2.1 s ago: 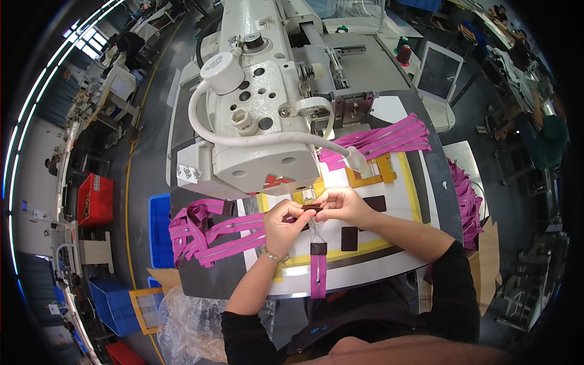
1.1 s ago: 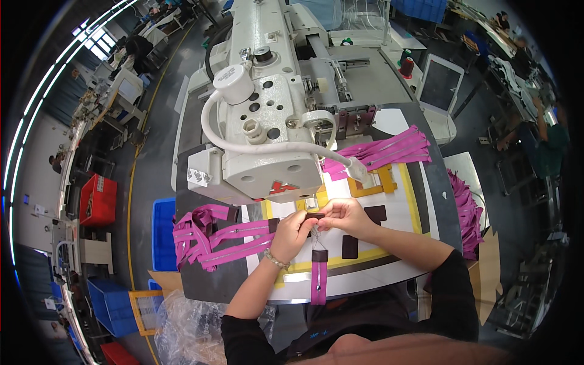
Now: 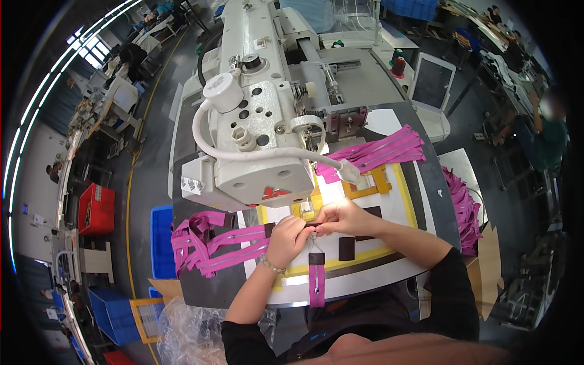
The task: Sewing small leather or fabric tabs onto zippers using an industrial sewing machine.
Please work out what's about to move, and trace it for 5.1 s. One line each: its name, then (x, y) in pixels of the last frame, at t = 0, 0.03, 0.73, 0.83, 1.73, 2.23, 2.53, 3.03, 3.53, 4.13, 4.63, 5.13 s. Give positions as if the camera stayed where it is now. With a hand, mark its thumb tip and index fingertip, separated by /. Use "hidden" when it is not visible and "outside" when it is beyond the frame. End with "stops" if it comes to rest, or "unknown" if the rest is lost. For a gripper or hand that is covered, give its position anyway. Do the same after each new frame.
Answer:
dark brown leather tab: (312, 224) (312, 224) (307, 221) (308, 222) (312, 206) (310, 204) stops
pink zipper with dark tab: (317, 286) (317, 286) (317, 286) (317, 286) (300, 291) hidden hidden hidden hidden hidden hidden hidden
left hand: (313, 228)/(303, 229) (314, 230)/(303, 230) (303, 223)/(299, 226) (303, 223)/(299, 226) (299, 267)/(306, 242) (239, 216)/(234, 207) (309, 226)/(308, 212) (303, 224)/(303, 210) (301, 225)/(302, 211) stops
right hand: (318, 227)/(318, 227) (318, 229)/(319, 228) (313, 225)/(314, 226) (313, 225)/(314, 226) (313, 204)/(321, 209) (310, 199)/(317, 205) (308, 199)/(314, 205) (306, 202)/(313, 209) (313, 207)/(319, 204) (327, 215)/(315, 210) (346, 188)/(343, 181) (370, 168)/(367, 158)

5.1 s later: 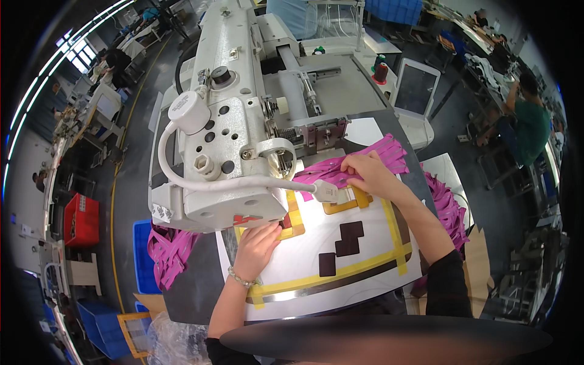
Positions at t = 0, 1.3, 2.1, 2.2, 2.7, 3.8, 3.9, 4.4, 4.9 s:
pink zipper: (351, 173) (339, 199) (357, 195) (356, 194) (361, 191) (362, 193) stops
left hand: (278, 243)/(279, 229) (280, 242)/(280, 227) (291, 248)/(295, 226) (294, 251)/(298, 229) (300, 253)/(302, 229) (300, 259)/(299, 234) (299, 259)/(299, 236) (301, 263)/(296, 241) unknown
right hand: (350, 180)/(348, 170) (312, 208)/(308, 198) (317, 232)/(304, 219) (324, 228)/(310, 220) (331, 219)/(313, 216) (331, 223)/(311, 219) (330, 223)/(311, 219) (329, 227)/(313, 223) (330, 230)/(313, 219)

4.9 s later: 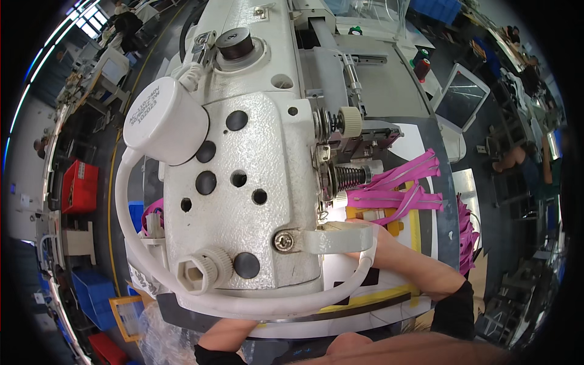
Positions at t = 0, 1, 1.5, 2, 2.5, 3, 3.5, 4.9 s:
pink zipper: (391, 218) (392, 219) (401, 214) (404, 211) (403, 211) (403, 211) (404, 210) (394, 214)
right hand: (349, 249)/(332, 236) (347, 252)/(330, 242) (347, 248)/(333, 238) (352, 251)/(342, 244) (352, 249)/(349, 247) (351, 250)/(345, 246) (351, 250)/(343, 244) (339, 249)/(321, 245)

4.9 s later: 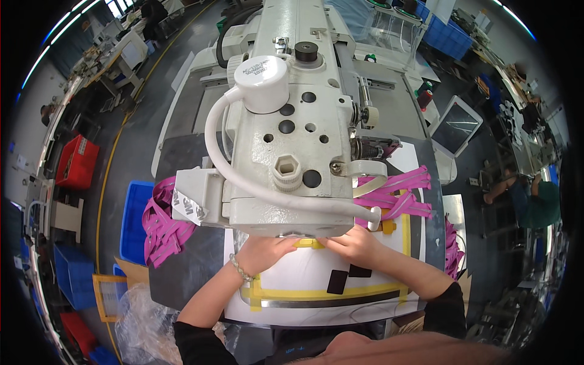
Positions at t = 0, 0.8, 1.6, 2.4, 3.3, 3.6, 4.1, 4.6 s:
pink zipper: (388, 214) (384, 217) (378, 217) (376, 219) (374, 217) (374, 216) (375, 215) (375, 203)
left hand: (294, 252)/(297, 240) (293, 245)/(307, 233) (290, 247)/(297, 230) (284, 247)/(297, 232) (287, 246)/(293, 227) (288, 244)/(294, 225) (285, 244)/(290, 225) (271, 231)/(271, 213)
right hand: (336, 243)/(322, 237) (330, 248)/(318, 234) (319, 247)/(310, 230) (318, 248)/(315, 238) (317, 246)/(313, 237) (316, 245)/(312, 235) (318, 246)/(316, 239) (319, 239)/(318, 231)

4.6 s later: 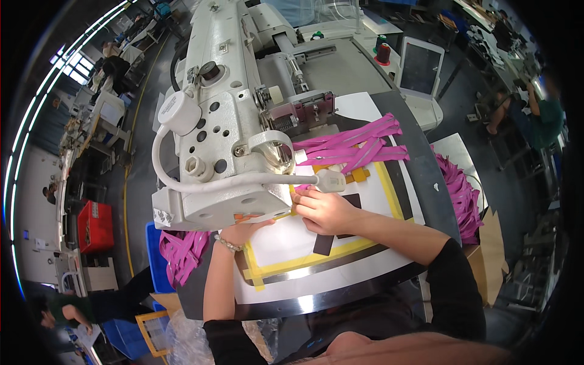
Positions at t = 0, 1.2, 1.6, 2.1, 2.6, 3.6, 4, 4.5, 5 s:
dark brown leather tab: hidden (289, 211) (289, 211) (289, 211) (291, 212) (312, 229) (320, 211) (295, 229) (293, 225)
pink zipper: (351, 168) (357, 181) (356, 183) (358, 177) (355, 177) (349, 183) (368, 188) (351, 233) (341, 254)
left hand: (270, 224)/(265, 209) (286, 233)/(270, 203) (292, 232)/(267, 203) (291, 230)/(269, 206) (285, 226)/(273, 231) (288, 224)/(284, 218) (306, 226)/(297, 204) (294, 234)/(292, 236) (289, 227)/(290, 236)
right hand: (310, 218)/(304, 210) (315, 241)/(307, 217) (316, 220)/(311, 213) (304, 185)/(303, 164) (318, 204)/(312, 201) (323, 231)/(325, 231) (338, 226)/(336, 224) (315, 263)/(301, 255) (299, 235)/(307, 241)

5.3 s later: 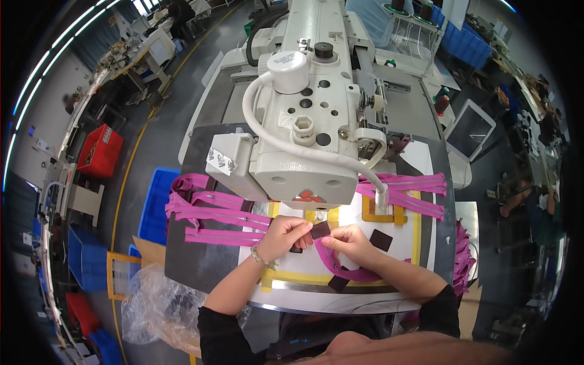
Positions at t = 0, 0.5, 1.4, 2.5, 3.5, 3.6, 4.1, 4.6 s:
dark brown leather tab: (319, 230) (320, 230) (319, 229) (272, 213) hidden hidden hidden hidden
pink zipper: (347, 273) (347, 274) (347, 273) (252, 264) hidden hidden hidden hidden
pink zipper with dark tab: (230, 237) (230, 237) (230, 237) (203, 239) hidden hidden hidden hidden
pink zipper with dark tab: (227, 216) (227, 216) (227, 216) (206, 216) hidden hidden hidden hidden
dark brown leather tab: (339, 282) (339, 282) (339, 282) (339, 282) (339, 282) (355, 268) (351, 257) (355, 271)
left hand: (309, 224)/(310, 239) (313, 227)/(310, 237) (310, 226)/(311, 235) (272, 229)/(272, 208) (327, 268)/(336, 245) (337, 275)/(349, 252) (333, 261)/(341, 254) (333, 275)/(349, 267)
right hand: (322, 240)/(328, 253) (323, 241)/(329, 252) (321, 246)/(325, 248) (317, 301)/(297, 287) (366, 232)/(363, 225) (364, 234)/(363, 227) (353, 250)/(355, 254) (352, 258)/(353, 261)

